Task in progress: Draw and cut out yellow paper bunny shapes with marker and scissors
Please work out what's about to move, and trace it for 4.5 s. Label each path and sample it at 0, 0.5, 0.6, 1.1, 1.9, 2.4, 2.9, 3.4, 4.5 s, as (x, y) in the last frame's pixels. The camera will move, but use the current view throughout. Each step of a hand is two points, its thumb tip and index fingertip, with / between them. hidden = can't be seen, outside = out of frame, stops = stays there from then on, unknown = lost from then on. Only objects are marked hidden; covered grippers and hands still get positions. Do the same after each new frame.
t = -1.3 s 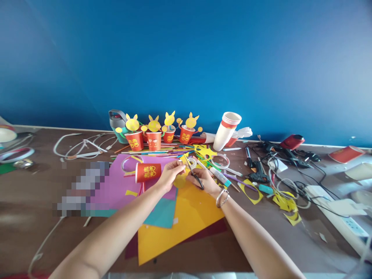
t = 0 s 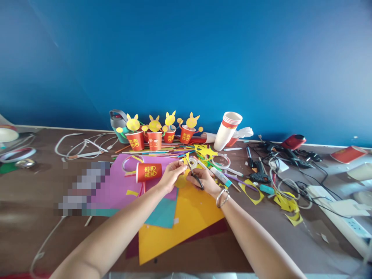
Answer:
small yellow paper piece: (185, 160) (185, 160) (185, 160) (185, 161) (178, 156) (180, 159) stops
left hand: (188, 166)/(184, 169) (188, 166)/(184, 170) (188, 166)/(184, 170) (186, 164)/(182, 168) (181, 160)/(180, 163) (183, 162)/(181, 166) stops

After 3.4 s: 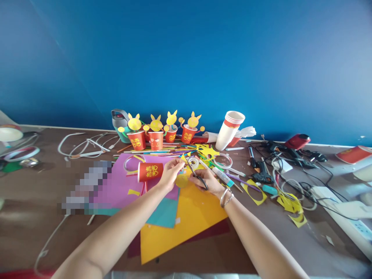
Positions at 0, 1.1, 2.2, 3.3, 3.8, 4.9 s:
black-handled scissors: (196, 175) (195, 174) (196, 174) (202, 170) (201, 165) (203, 167)
small yellow paper piece: (183, 159) (184, 160) (184, 161) (192, 167) hidden hidden
round yellow paper cutout: (182, 181) (182, 181) (182, 181) hidden hidden (188, 159)
left hand: (185, 162)/(184, 166) (186, 163)/(185, 167) (187, 164)/(184, 168) (192, 169)/(192, 171) (179, 182)/(184, 169) (188, 163)/(185, 162)
right hand: (189, 180)/(191, 180) (188, 181)/(191, 181) (189, 181)/(193, 183) (194, 171)/(196, 165) (203, 171)/(199, 164) (197, 167)/(202, 166)

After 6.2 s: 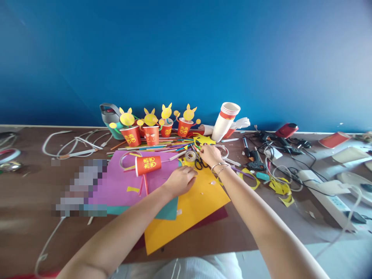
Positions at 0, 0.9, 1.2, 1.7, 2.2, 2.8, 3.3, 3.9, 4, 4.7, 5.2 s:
white marker pen: hidden (203, 158) (205, 155) (207, 163) (206, 168) stops
left hand: (193, 176)/(196, 175) (190, 167)/(194, 159) (188, 162)/(189, 155) (180, 203)/(190, 183) (178, 206)/(190, 186) (180, 199)/(192, 186) stops
right hand: (202, 153)/(201, 155) (193, 156)/(191, 158) (200, 148)/(195, 153) (196, 162)/(197, 168) (195, 165)/(201, 169) (196, 164)/(202, 169) stops

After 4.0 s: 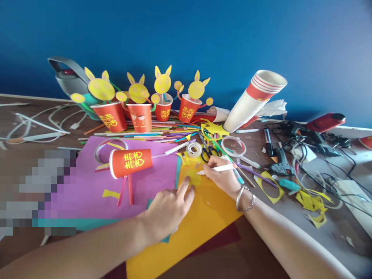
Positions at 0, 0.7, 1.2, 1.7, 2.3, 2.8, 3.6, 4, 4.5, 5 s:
white marker pen: (217, 169) (216, 169) (217, 170) (217, 169) (217, 169) (217, 169) (222, 176) (210, 174) stops
left hand: (173, 210)/(191, 189) (173, 209)/(191, 188) (173, 208)/(191, 188) (172, 208)/(191, 188) (172, 208)/(191, 188) (174, 206)/(191, 189) (175, 202)/(191, 191) stops
right hand: (203, 166)/(211, 173) (200, 167)/(210, 173) (201, 167)/(211, 173) (202, 166)/(211, 173) (202, 166)/(212, 173) (201, 167)/(211, 173) (205, 166)/(212, 173) (195, 171)/(203, 175) stops

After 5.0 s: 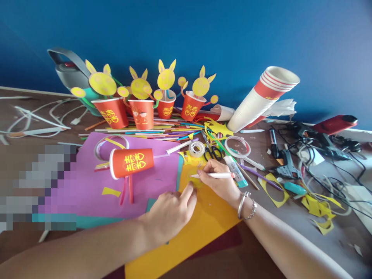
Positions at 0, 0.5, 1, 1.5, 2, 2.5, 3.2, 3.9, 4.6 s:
white marker pen: (213, 175) (213, 176) (213, 175) (213, 175) (223, 172) (220, 170) (218, 171) (222, 169) (222, 168)
right hand: (198, 171)/(206, 176) (198, 171)/(206, 176) (198, 170)/(206, 177) (197, 171)/(205, 177) (206, 163)/(212, 171) (202, 165)/(213, 172) (200, 166)/(211, 173) (204, 164)/(214, 173) (205, 163)/(214, 172)

